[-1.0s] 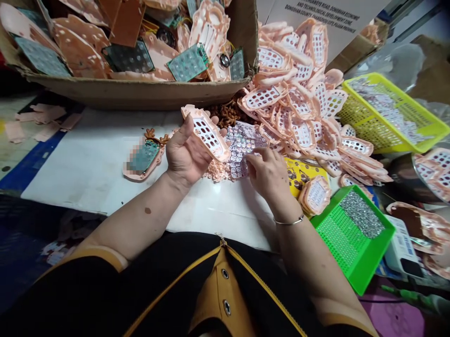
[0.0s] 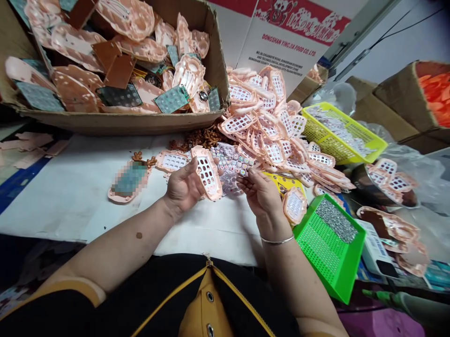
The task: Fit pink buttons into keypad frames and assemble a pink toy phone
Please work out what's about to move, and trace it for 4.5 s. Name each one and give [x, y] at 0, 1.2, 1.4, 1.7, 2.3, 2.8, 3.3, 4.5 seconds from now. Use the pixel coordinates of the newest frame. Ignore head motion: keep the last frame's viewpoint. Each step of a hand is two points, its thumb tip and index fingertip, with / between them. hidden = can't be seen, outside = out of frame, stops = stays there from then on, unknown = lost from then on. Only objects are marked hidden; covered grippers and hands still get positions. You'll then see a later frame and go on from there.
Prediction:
pink toy phone shell: [207, 173] [213, 182] [214, 182] [214, 181] [212, 182] [211, 181] [306, 200] hidden
white keypad button sheet: [234, 170] [241, 166] [231, 173] [216, 176] [213, 179] [211, 179] [307, 197] hidden
left hand: [199, 156]/[211, 153] [203, 167]/[217, 167] [207, 171]/[219, 166] [209, 173]/[224, 169] [204, 170]/[226, 171] [201, 165]/[223, 162] [212, 168]/[230, 166] [216, 169]/[225, 167]
right hand: [249, 169]/[247, 172] [248, 176]/[247, 174] [233, 190]/[227, 180] [222, 196]/[213, 187] [207, 217]/[205, 187] [210, 215]/[210, 193] [301, 211]/[297, 200] [279, 171]/[276, 168]

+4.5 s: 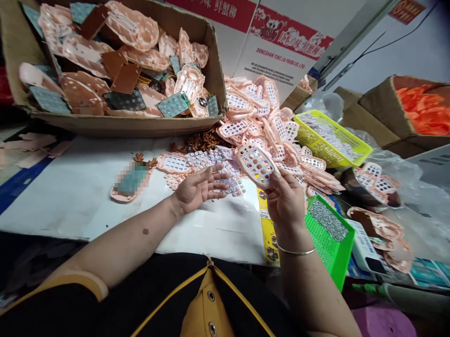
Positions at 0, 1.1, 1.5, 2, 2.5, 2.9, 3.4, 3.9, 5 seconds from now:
pink toy phone shell: [257, 166] [204, 165] [206, 165] [212, 174] [214, 178] [216, 179] [209, 172] [208, 171] [223, 196]
white keypad button sheet: hidden hidden hidden hidden hidden hidden hidden [233, 177] [239, 189]
small pink button piece: hidden hidden [223, 215] [231, 193] [216, 195] [216, 197] [213, 190] [211, 189] hidden
left hand: [215, 170]/[223, 169] [194, 153]/[203, 146] [194, 158]/[209, 152] [205, 166]/[219, 159] [208, 171]/[222, 169] [210, 174]/[222, 168] [199, 160]/[214, 151] [196, 161]/[213, 152] [218, 192]/[234, 186]
right hand: [272, 172]/[270, 169] [226, 204]/[224, 205] [235, 213]/[227, 208] [235, 198]/[228, 195] [213, 218]/[213, 196] [210, 217]/[211, 198] [243, 193]/[243, 182] [240, 179]/[240, 178] [237, 188]/[235, 182]

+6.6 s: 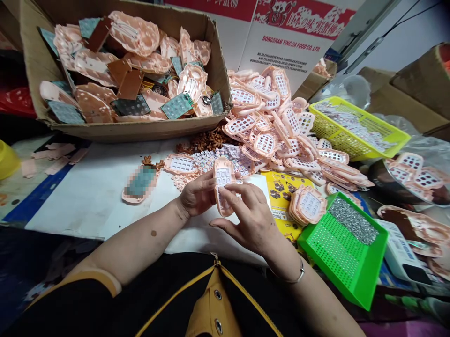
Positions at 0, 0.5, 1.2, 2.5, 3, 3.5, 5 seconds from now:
pink toy phone shell: [224, 185] [226, 183] [310, 199] [310, 204] stops
pink toy phone shell: hidden hidden hidden [198, 160] [217, 177] [224, 187] [205, 166]
white keypad button sheet: [224, 180] [225, 177] [311, 197] [310, 204] stops
white keypad button sheet: hidden hidden hidden [230, 186] [246, 182] [227, 180] [205, 164]
left hand: [216, 180]/[233, 173] [217, 181]/[234, 172] [222, 178]/[234, 169] [187, 147]/[200, 146] [213, 165]/[223, 164] [219, 176]/[228, 178] [186, 151]/[210, 144]
right hand: [213, 219]/[218, 190] [225, 210]/[221, 188] [299, 197]/[309, 187] [233, 203]/[227, 194] [261, 182]/[256, 184] [238, 201]/[225, 186] [222, 193]/[219, 187]

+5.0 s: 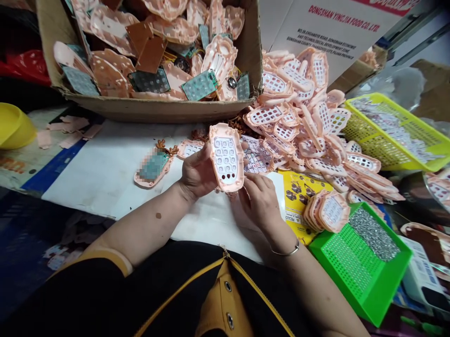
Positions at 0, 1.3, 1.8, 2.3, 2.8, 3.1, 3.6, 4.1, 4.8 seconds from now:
pink toy phone shell: [226, 157] [230, 160] [238, 169] [240, 173] [240, 169] [356, 201] hidden hidden [342, 216]
pink toy phone shell: hidden hidden hidden hidden hidden hidden hidden [294, 132] [253, 179]
white keypad button sheet: [226, 154] [229, 159] [238, 167] [238, 171] [240, 166] [357, 198] hidden hidden [342, 216]
small pink button piece: hidden [259, 194] [238, 194] hidden hidden hidden hidden hidden hidden
left hand: [209, 138]/[233, 133] [216, 141]/[237, 136] [230, 157]/[248, 153] [231, 163]/[246, 164] [235, 159]/[253, 163] [242, 164]/[255, 157] [240, 167]/[253, 159] [238, 167]/[250, 158] [258, 199]/[259, 159]
right hand: [237, 187]/[234, 181] [264, 193]/[260, 194] [242, 199]/[233, 192] [234, 208]/[237, 167] [239, 202]/[232, 184] [334, 211]/[338, 194] [322, 176]/[321, 168] [311, 132]/[313, 133] [272, 173]/[269, 178]

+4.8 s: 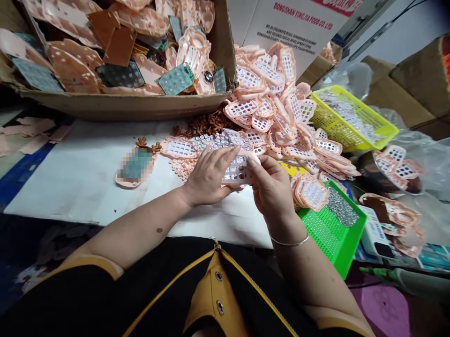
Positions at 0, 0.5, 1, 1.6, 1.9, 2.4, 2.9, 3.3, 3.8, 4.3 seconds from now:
pink toy phone shell: [236, 168] [203, 140] [211, 152] [219, 157] [216, 154] [212, 149] [211, 148] [214, 152] [219, 159] [220, 160]
white keypad button sheet: hidden hidden hidden hidden hidden hidden [237, 144] [244, 147] [245, 146] [226, 155]
small pink button piece: hidden hidden [235, 174] [220, 175] [220, 173] [218, 169] [216, 167] [219, 170] [221, 178] [221, 179]
left hand: [242, 187]/[239, 150] [198, 127]/[215, 130] [205, 134]/[221, 137] [215, 145]/[229, 151] [208, 140]/[226, 144] [205, 137]/[221, 136] [205, 138]/[218, 134] [209, 143]/[222, 141] [211, 151]/[227, 150] [211, 151]/[227, 157]
right hand: [250, 160]/[249, 166] [225, 192]/[223, 188] [237, 177]/[231, 173] [211, 199]/[212, 174] [242, 184]/[242, 166] [256, 168]/[254, 166] [246, 151]/[243, 152] [255, 146]/[257, 149] [249, 154]/[258, 144] [237, 166]/[233, 165]

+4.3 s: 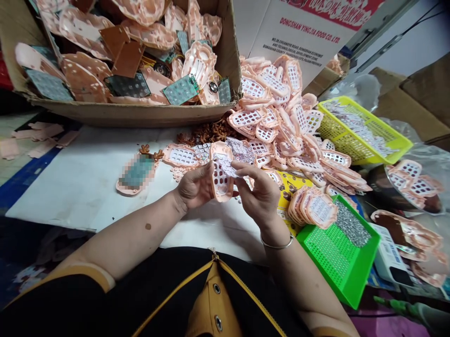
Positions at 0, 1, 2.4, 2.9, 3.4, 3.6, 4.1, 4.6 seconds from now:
pink toy phone shell: [221, 171] [223, 169] [335, 206] [325, 196] [333, 182] [334, 194] [340, 198] [337, 192]
stack of pink phone shells: [311, 208] [311, 208] [319, 208] [312, 197] [318, 187] [321, 190] [325, 193] [321, 190]
white keypad button sheet: [228, 167] [223, 167] [336, 205] [327, 195] [335, 181] [334, 194] [341, 198] [338, 191]
green plastic basket: [340, 249] [340, 249] [340, 249] [340, 249] [340, 249] [340, 249] [356, 244] [358, 244]
left hand: [212, 163]/[229, 168] [217, 161]/[238, 166] [339, 192]/[334, 197] [332, 196]/[317, 190] [334, 181]/[331, 181] [327, 181]/[328, 181] [334, 187]/[328, 186] [323, 196]/[329, 185]
right hand: [239, 178]/[234, 177] [220, 201]/[209, 189] [357, 210]/[339, 198] unknown

